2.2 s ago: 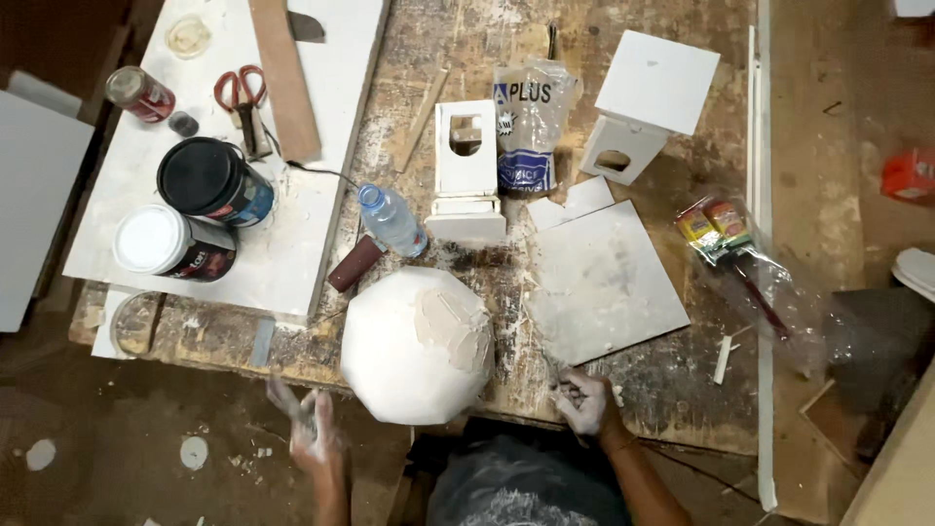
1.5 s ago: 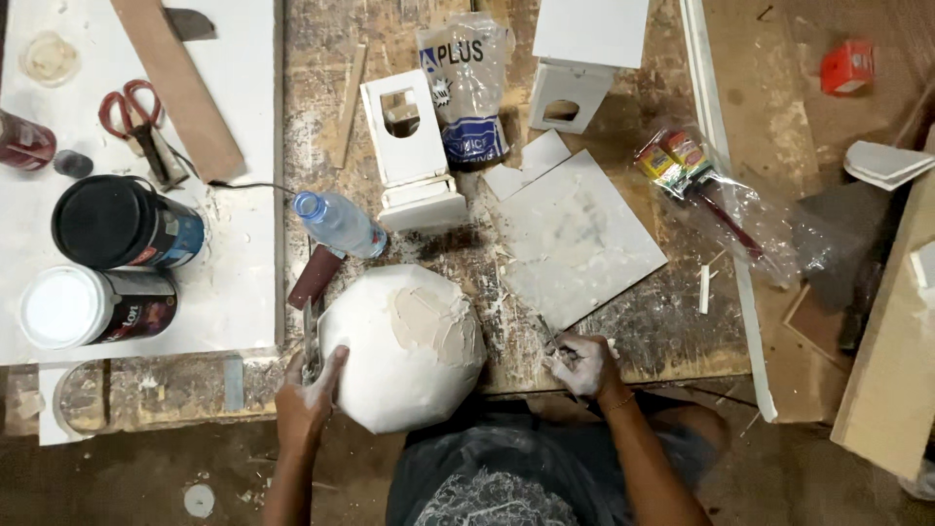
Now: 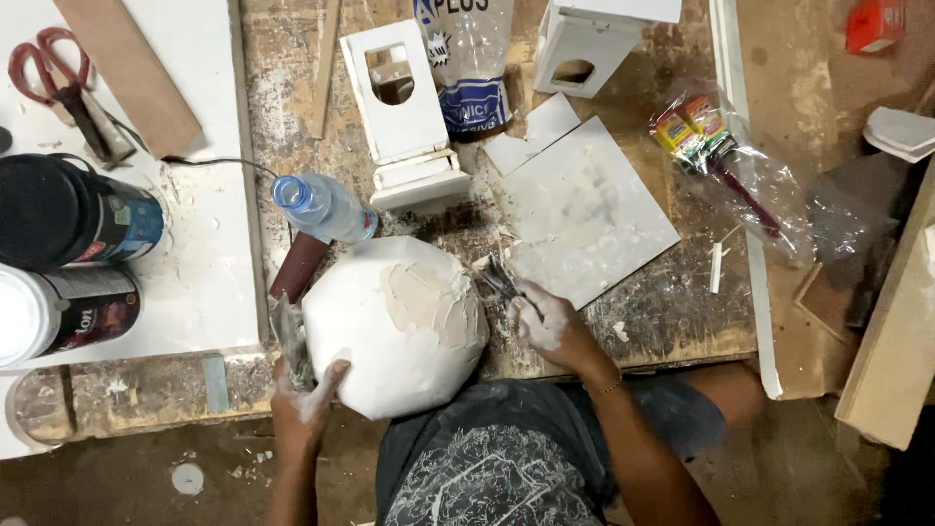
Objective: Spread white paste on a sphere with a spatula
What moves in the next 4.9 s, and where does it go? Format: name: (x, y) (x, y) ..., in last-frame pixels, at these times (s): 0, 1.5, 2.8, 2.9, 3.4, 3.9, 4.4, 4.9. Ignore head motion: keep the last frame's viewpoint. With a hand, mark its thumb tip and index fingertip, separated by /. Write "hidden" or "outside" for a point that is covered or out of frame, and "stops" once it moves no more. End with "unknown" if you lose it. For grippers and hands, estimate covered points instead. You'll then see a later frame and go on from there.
white faceted sphere: (393, 327) (405, 338) (407, 332) stops
narrow spatula with wooden handle: (505, 285) (518, 283) (526, 314) (520, 294) (530, 328) (496, 326) stops
right hand: (519, 309)/(507, 283) (550, 299)/(513, 272) (554, 328)/(519, 297) (546, 322)/(512, 289) (543, 343)/(534, 326) (517, 348)/(478, 305) (524, 339)/(493, 299) (517, 345)/(493, 301)

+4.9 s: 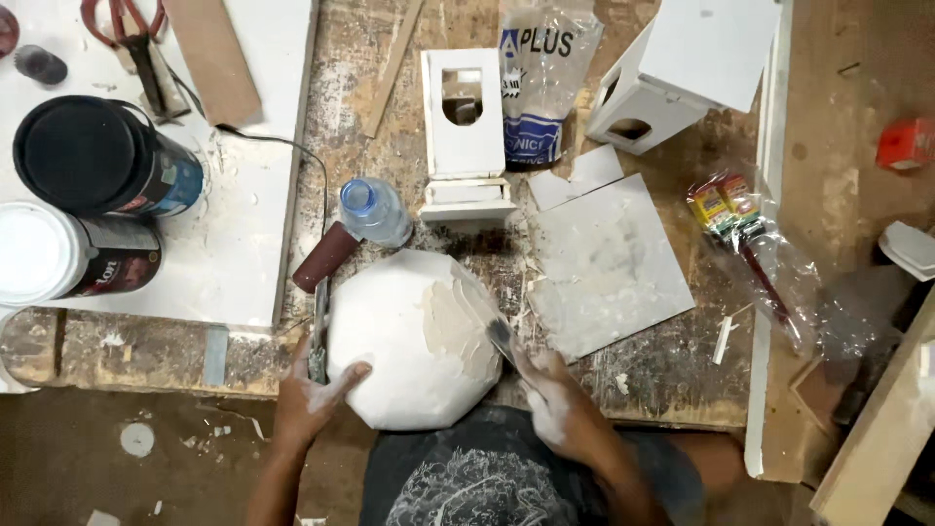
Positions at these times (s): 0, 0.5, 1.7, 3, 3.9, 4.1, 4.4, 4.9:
narrow spatula with wooden handle: (516, 355) (531, 317) (542, 309) (532, 308) (513, 316) (539, 316) (488, 302) (468, 291)
left hand: (363, 360)/(314, 323) (361, 363)/(309, 328) (358, 370)/(303, 340) (363, 366)/(323, 326) (370, 360)/(304, 328) (369, 358)/(305, 324) (370, 360)/(310, 326) (372, 361)/(313, 322)
right hand: (526, 379)/(510, 331) (542, 319)/(532, 291) (556, 337)/(526, 302) (544, 339)/(519, 298) (548, 350)/(510, 313) (552, 339)/(545, 325) (532, 339)/(488, 296) (522, 331)/(471, 290)

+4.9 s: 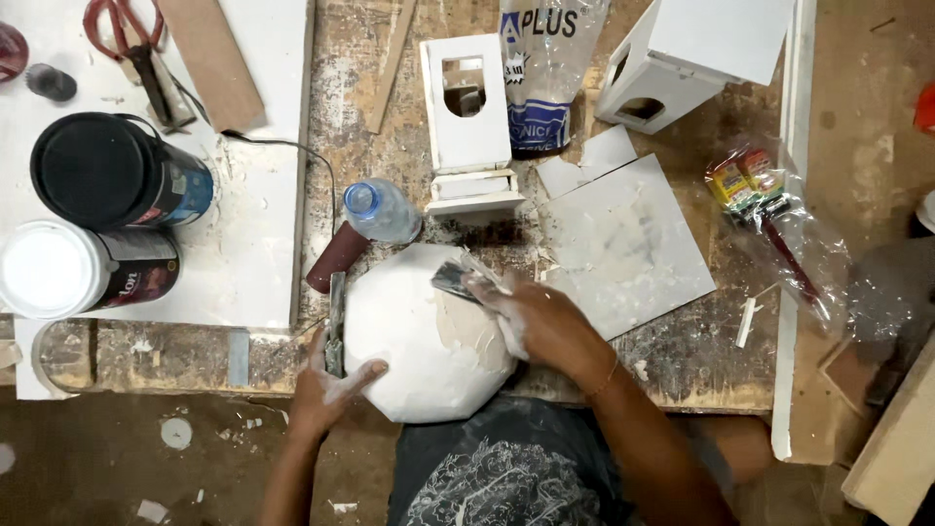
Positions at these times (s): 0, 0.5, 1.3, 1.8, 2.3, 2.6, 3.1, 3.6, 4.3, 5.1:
narrow spatula with wooden handle: (473, 289) (469, 306) (526, 369) (519, 344) (484, 283) (476, 253) (489, 257) (506, 260) (536, 321) (559, 301)
left hand: (381, 364)/(322, 326) (378, 365)/(325, 326) (380, 369)/(329, 328) (382, 371)/(336, 332) (384, 374)/(340, 331) (383, 375)/(338, 332) (383, 365)/(327, 327) (378, 367)/(322, 333) (374, 368)/(321, 331) (371, 370)/(310, 338)
right hand: (529, 328)/(476, 289) (510, 342)/(475, 297) (559, 389)/(520, 349) (556, 366)/(511, 349) (517, 284)/(482, 297) (509, 258)/(477, 266) (541, 255)/(483, 246) (542, 291)/(485, 253) (548, 353)/(526, 309) (577, 328)/(544, 290)

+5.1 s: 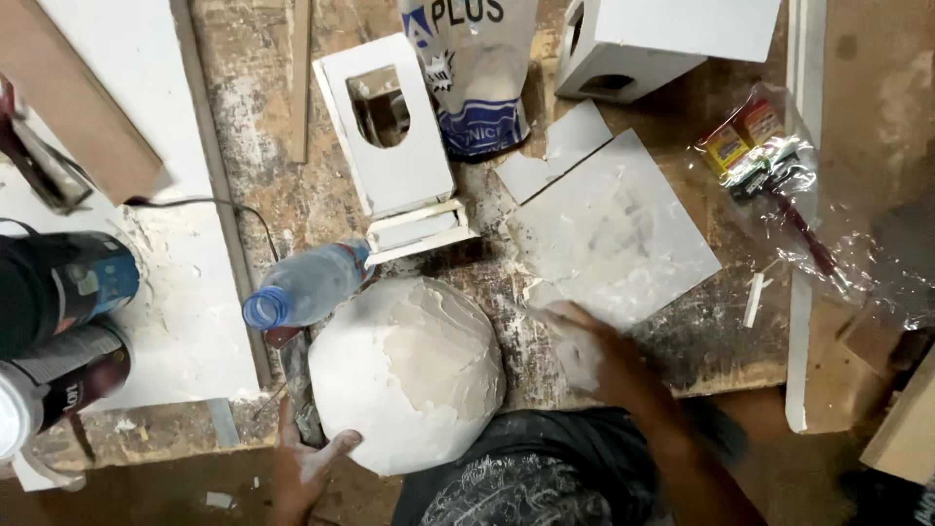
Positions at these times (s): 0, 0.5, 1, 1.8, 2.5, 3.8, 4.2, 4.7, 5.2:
white faceted sphere: (406, 376) (407, 372) (407, 369) (398, 368) (364, 406) (359, 410) (356, 417) stops
narrow spatula with wooden handle: (544, 319) (547, 358) (551, 361) (524, 379) (453, 313) (450, 326) (485, 381) (482, 403) (512, 408)
wide metal scraper: (299, 387) (301, 384) (300, 382) (284, 384) (303, 484) (319, 477) (320, 485) stops
left hand: (354, 424)/(291, 390) (353, 422)/(295, 383) (353, 424)/(291, 384) (305, 411)/(281, 387) (365, 502)/(270, 472) (382, 504)/(281, 476) (381, 511)/(277, 481) (381, 509)/(271, 492) (383, 506)/(272, 500)
right hand: (566, 345)/(526, 309) (558, 368)/(531, 340) (576, 374)/(546, 340) (504, 398)/(516, 357) (471, 337)/(442, 311) (480, 354)/(440, 328) (511, 391)/(469, 364) (502, 416)/(468, 384) (522, 428)/(495, 397)

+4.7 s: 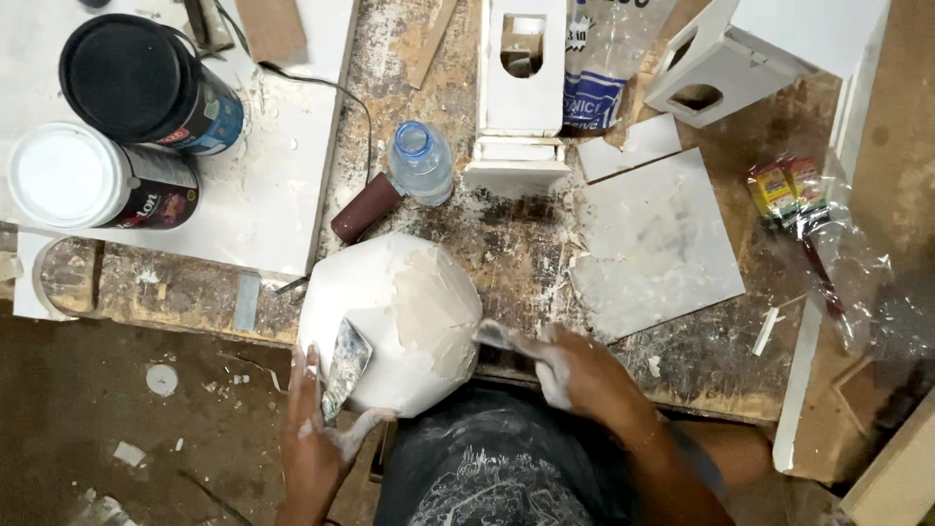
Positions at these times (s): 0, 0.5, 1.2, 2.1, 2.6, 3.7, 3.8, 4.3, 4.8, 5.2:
narrow spatula with wooden handle: (514, 342) (542, 353) (595, 342) (577, 342) (506, 361) (507, 325) (521, 328) (513, 311) (520, 355) (487, 282)
wide metal scraper: (345, 370) (344, 371) (484, 418) (315, 352) (299, 358) (292, 358) (291, 357) (297, 354) stops
left hand: (390, 418)/(305, 353) (389, 418)/(306, 358) (454, 429)/(457, 457) (382, 391)/(358, 369) (367, 390)/(301, 368) (363, 394)/(286, 364) (362, 395)/(292, 372) (365, 390)/(284, 356) (363, 391)/(281, 363) (363, 389)/(289, 358)
right hand: (532, 357)/(505, 323) (549, 372)/(526, 342) (612, 378)/(585, 342) (591, 354)/(565, 361) (512, 376)/(501, 340) (521, 344)/(500, 312) (535, 346)/(511, 315) (542, 337)/(502, 299) (533, 363)/(512, 333) (520, 324)/(486, 274)

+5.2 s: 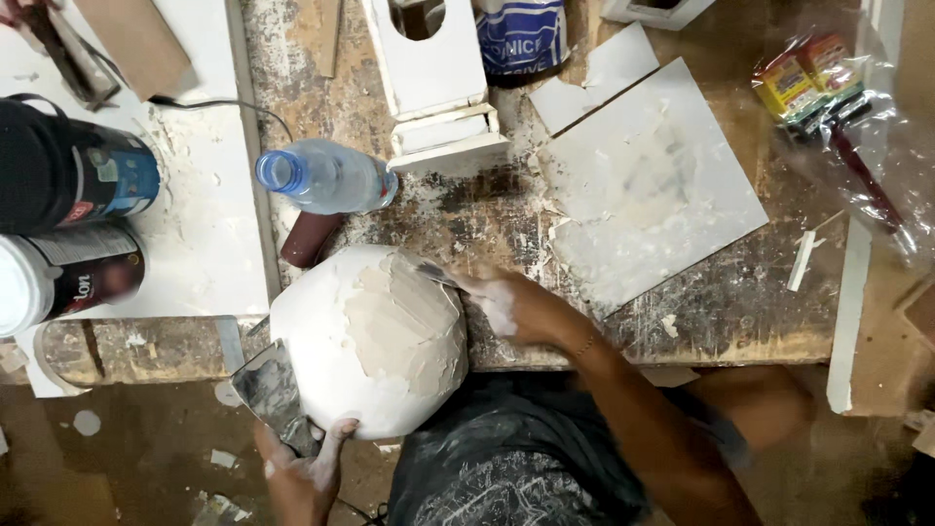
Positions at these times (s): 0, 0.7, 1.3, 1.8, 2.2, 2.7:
narrow spatula with wooden handle: (456, 281) (454, 281) (458, 287) (470, 323) (464, 284) (495, 304)
right hand: (503, 317)/(453, 273) (482, 315)/(447, 274) (484, 315)/(451, 282) (496, 349)/(471, 320) (503, 317)/(463, 277) (536, 332)/(485, 301)

